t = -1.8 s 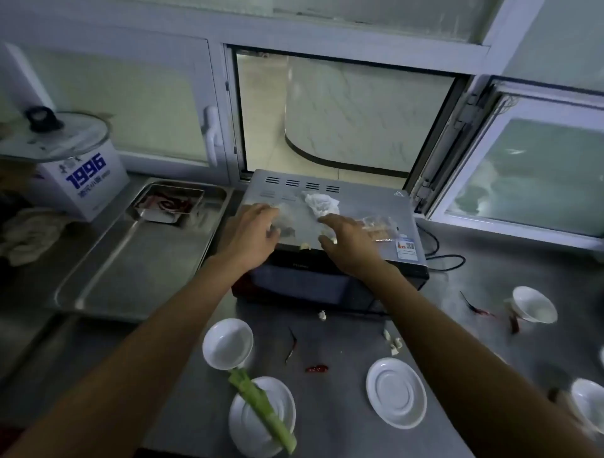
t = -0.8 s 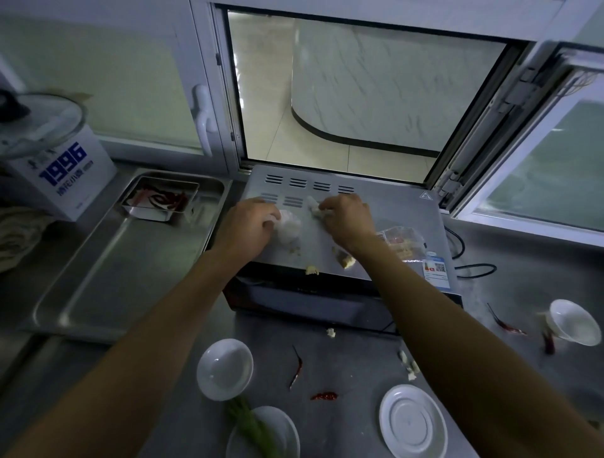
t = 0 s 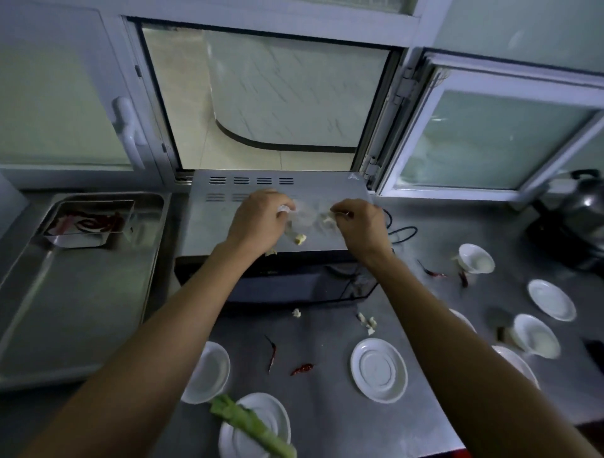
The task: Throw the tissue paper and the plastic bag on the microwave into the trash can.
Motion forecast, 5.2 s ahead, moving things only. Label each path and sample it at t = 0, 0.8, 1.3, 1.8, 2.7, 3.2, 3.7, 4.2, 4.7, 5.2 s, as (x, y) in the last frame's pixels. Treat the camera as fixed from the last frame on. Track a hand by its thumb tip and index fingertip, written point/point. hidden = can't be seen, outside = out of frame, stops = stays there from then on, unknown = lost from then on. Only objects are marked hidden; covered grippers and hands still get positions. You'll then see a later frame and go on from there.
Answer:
crumpled white tissue: (296, 215) (564, 339) outside outside outside outside outside outside stops
crumpled white tissue: (327, 219) outside outside outside outside outside outside stops
left hand: (282, 211)/(292, 207) (576, 351)/(589, 355) outside outside outside outside outside outside outside outside
right hand: (341, 214)/(334, 209) outside outside outside outside outside outside outside outside outside

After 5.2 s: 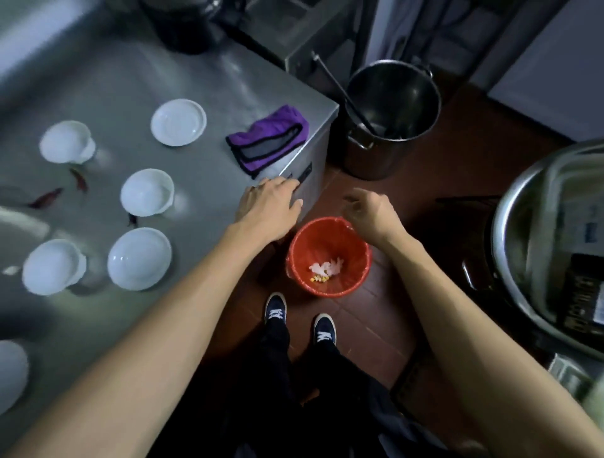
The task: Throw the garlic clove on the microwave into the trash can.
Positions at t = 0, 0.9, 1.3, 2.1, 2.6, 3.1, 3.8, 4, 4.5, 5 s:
left hand: (300, 198)/(295, 181) outside outside outside outside outside outside outside (70, 351)/(77, 344) (241, 342)/(244, 335)
right hand: (346, 208)/(342, 202) (17, 286)/(8, 273) outside outside outside outside outside outside (137, 372)/(139, 366) (289, 372)/(289, 368)

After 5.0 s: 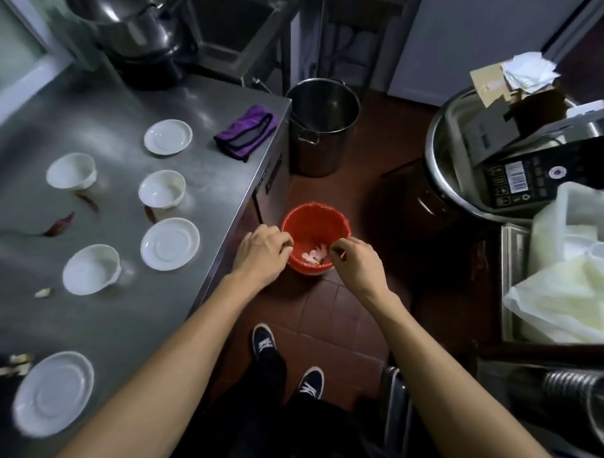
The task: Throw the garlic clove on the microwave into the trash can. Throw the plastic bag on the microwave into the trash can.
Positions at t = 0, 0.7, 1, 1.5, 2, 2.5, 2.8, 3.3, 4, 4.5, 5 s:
left hand: (291, 245)/(290, 243) (311, 212)/(312, 211) (315, 217)/(315, 217) (317, 211)/(318, 211) (310, 217)/(309, 216) (304, 184)/(299, 180) (285, 149)/(278, 144) (193, 150)/(183, 144) outside outside outside
right hand: (333, 253)/(332, 253) (337, 220)/(336, 222) (341, 222)/(340, 224) (336, 215)/(332, 217) (335, 220)/(332, 218) (329, 175)/(323, 173) (309, 145)/(299, 142) (229, 136)/(220, 130) outside outside outside

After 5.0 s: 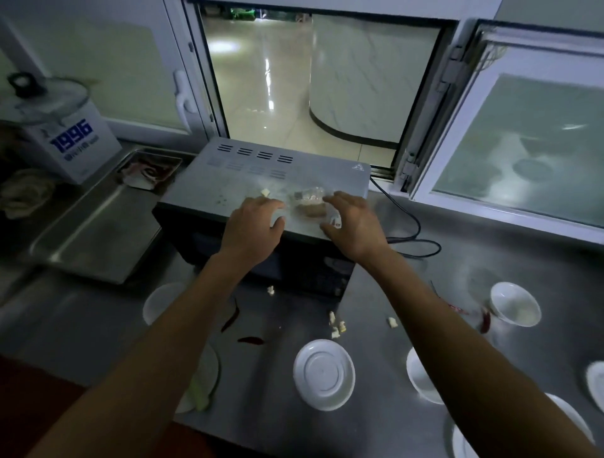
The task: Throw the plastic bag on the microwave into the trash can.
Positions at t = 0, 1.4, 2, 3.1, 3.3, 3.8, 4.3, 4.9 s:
clear plastic bag: (311, 202) (306, 203) (342, 213) outside outside outside outside outside
garlic clove: (265, 193) (267, 193) hidden hidden hidden hidden hidden outside
left hand: (278, 219)/(277, 206) (260, 191)/(265, 193) (290, 197)/(293, 200) outside outside outside outside outside
right hand: (325, 226)/(326, 200) (294, 205)/(302, 185) (323, 215)/(338, 194) outside outside outside outside outside

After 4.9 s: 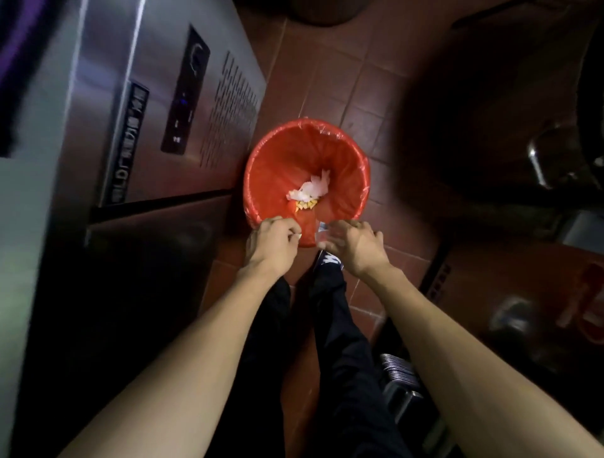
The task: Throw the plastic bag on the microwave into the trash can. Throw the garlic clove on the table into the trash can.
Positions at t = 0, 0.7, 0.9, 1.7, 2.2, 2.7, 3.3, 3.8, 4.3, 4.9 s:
clear plastic bag: (326, 233) (315, 189) stops
left hand: (295, 234)/(302, 233) (288, 210)/(291, 206) (286, 215)/(289, 207) (180, 196)/(159, 136) unknown
right hand: (319, 243)/(328, 226) (317, 216)/(328, 195) (321, 219)/(331, 200) (284, 205)/(283, 160) unknown

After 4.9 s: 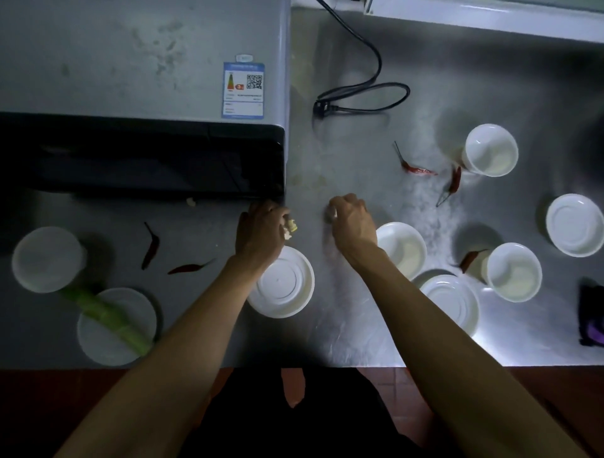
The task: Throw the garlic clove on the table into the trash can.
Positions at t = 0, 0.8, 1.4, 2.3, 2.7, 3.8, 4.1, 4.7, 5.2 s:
garlic clove: (334, 213) (335, 225) (455, 318) outside outside (525, 433) hidden hidden hidden
garlic clove: (291, 226) (289, 227) (413, 275) outside outside hidden hidden hidden hidden
left hand: (278, 224)/(285, 212) (283, 223)/(286, 221) (414, 278)/(417, 278) outside outside (514, 420)/(517, 416) (512, 422)/(509, 413) outside/(601, 442) outside
right hand: (343, 217)/(337, 212) (330, 224)/(331, 216) (457, 320)/(456, 312) outside outside (523, 456)/(519, 447) (518, 457)/(515, 446) outside outside

